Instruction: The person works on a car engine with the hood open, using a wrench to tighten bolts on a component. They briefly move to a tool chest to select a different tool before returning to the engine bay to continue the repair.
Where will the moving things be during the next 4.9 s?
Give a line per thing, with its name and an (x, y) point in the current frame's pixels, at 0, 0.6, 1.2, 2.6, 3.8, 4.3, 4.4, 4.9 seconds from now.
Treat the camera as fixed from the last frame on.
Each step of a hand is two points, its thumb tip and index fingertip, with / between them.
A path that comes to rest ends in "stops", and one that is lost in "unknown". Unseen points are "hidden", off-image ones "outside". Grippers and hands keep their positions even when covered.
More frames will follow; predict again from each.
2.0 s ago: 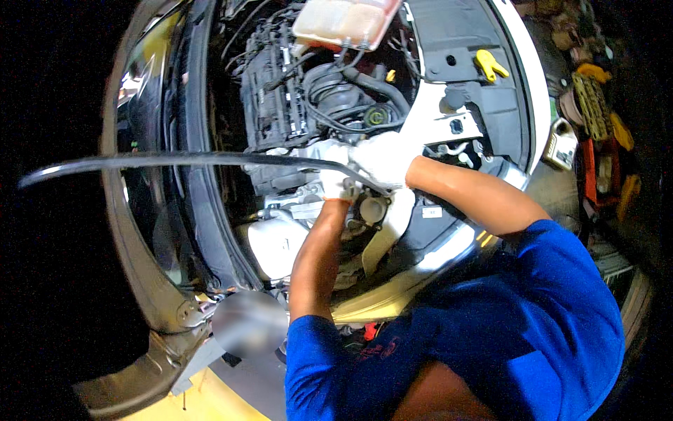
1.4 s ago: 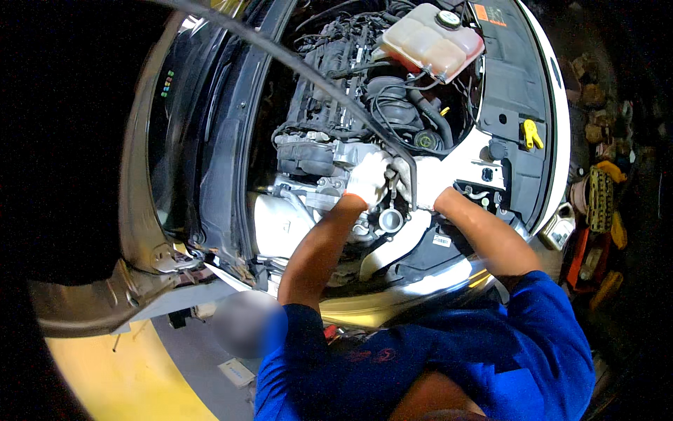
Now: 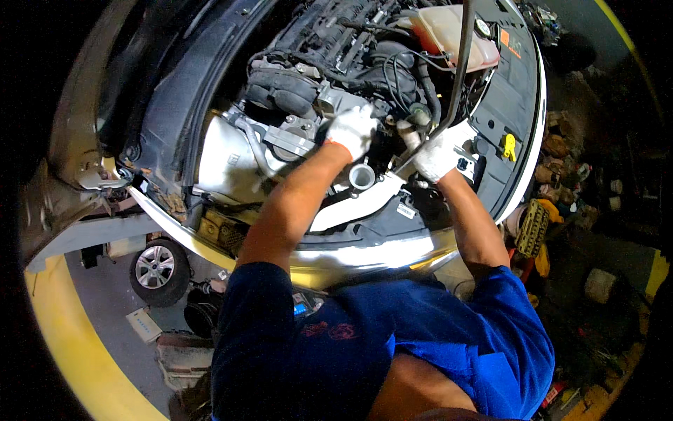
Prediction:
silver open-end wrench: (411, 138) (460, 106) (477, 135) (484, 154) (475, 237) (445, 191) (448, 200) (462, 225)
left hand: (365, 133)/(373, 125) (408, 137)/(405, 132) (363, 113)/(352, 118) (370, 118)/(374, 124) (330, 218)/(319, 200) (301, 166)/(300, 155) (260, 107)/(258, 105) (247, 16)/(226, 13)
right hand: (400, 129)/(406, 126) (442, 119)/(440, 126) (458, 142)/(455, 142) (474, 157)/(468, 159) (483, 227)/(471, 224) (439, 215)/(422, 197) (437, 221)/(425, 203) (447, 233)/(440, 223)

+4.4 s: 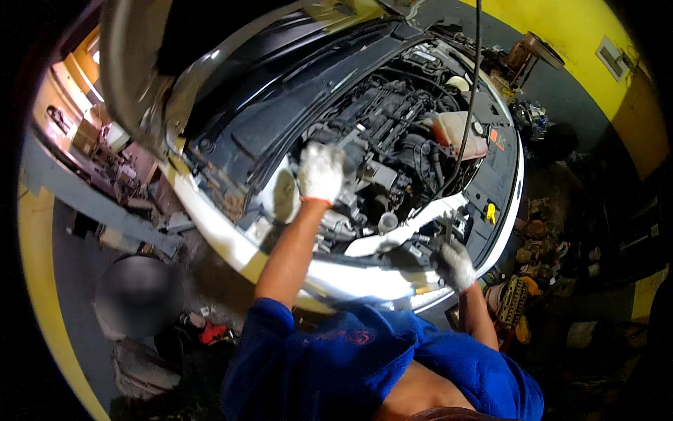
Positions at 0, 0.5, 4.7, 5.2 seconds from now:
silver open-end wrench: (448, 233) (454, 264) outside outside
left hand: (337, 152)/(332, 151) (338, 88)/(323, 79) unknown
right hand: (442, 244)/(431, 239) (445, 265)/(438, 261) outside outside

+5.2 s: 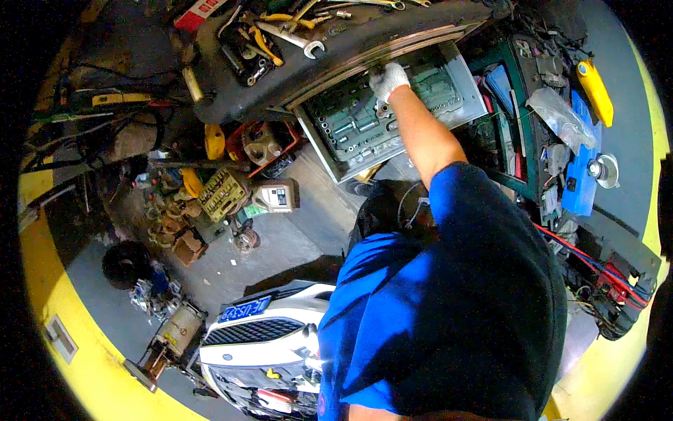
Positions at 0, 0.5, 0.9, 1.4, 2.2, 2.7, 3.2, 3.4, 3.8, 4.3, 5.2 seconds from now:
ratchet wrench with black grip: hidden hidden hidden hidden (288, 314) (351, 397) (381, 413) (379, 413) (378, 416) outside (355, 418)
chrome socket attachment: hidden hidden hidden hidden (305, 315) (355, 393) (386, 411) (389, 417) (383, 415) hidden hidden
tool chest drawer with wrench set: (373, 63) (373, 63) (421, 104) (412, 116) hidden hidden hidden hidden hidden hidden hidden
tool chest drawer with socket set: (387, 114) (404, 132) hidden hidden hidden hidden hidden hidden hidden hidden hidden
right hand: (385, 64)/(383, 63) (405, 119)/(405, 116) (476, 112)/(478, 115) (439, 84)/(440, 79) (298, 327)/(285, 308) (349, 405)/(345, 392) outside/(374, 406) (385, 416)/(382, 400) (383, 417)/(379, 409) (363, 405)/(354, 397) outside

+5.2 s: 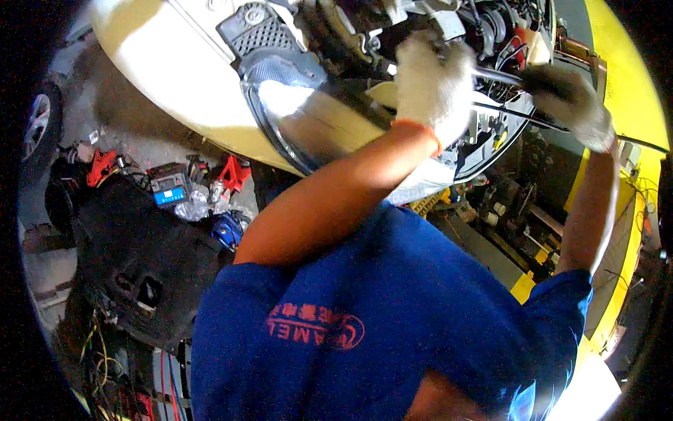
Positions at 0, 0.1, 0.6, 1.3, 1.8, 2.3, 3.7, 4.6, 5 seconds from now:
ratchet wrench with black grip: (503, 78) (472, 54) (418, 47) (399, 44) hidden hidden hidden hidden hidden
left hand: (461, 50)/(443, 53) (433, 36)/(425, 48) (438, 77)/(424, 71) (434, 72)/(424, 72) (436, 68)/(423, 64) (436, 64)/(423, 59) (389, 25)/(383, 16) outside (395, 3)/outside
right hand: (534, 98)/(524, 80) (496, 65)/(485, 47) (429, 57)/(423, 49) (418, 49)/(417, 48) (408, 32)/(414, 22) (415, 55)/(422, 50) (446, 144)/(449, 138) (440, 139)/(438, 136) (441, 140)/(442, 137)

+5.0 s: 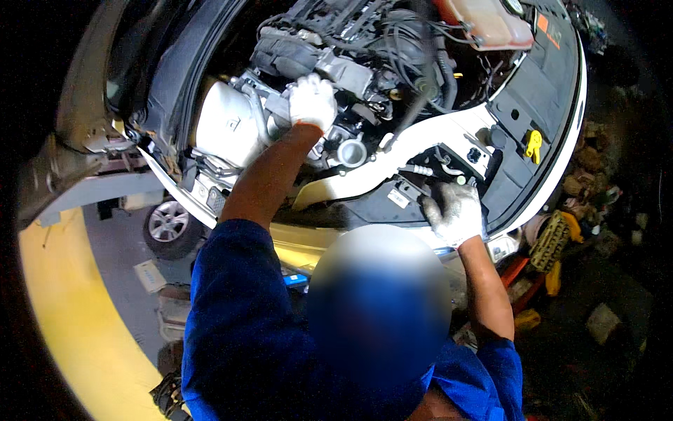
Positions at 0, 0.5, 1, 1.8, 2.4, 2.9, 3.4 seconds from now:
ratchet wrench with black grip: hidden hidden hidden hidden (278, 116) (328, 165) (351, 196)
chrome socket attachment: hidden hidden hidden hidden hidden (296, 208) (328, 263)
left hand: (328, 96)/(322, 89) (342, 123)/(341, 121) (357, 124)/(359, 122) (345, 119)/(349, 118) (262, 110)/(264, 107) (253, 236)/(252, 162) (313, 255)/(313, 251)
right hand: (429, 200)/(441, 194) (435, 204)/(443, 194) (434, 204)/(445, 197) (434, 199)/(444, 189) (438, 201)/(443, 188) (303, 205)/(321, 194) (347, 200)/(341, 205)

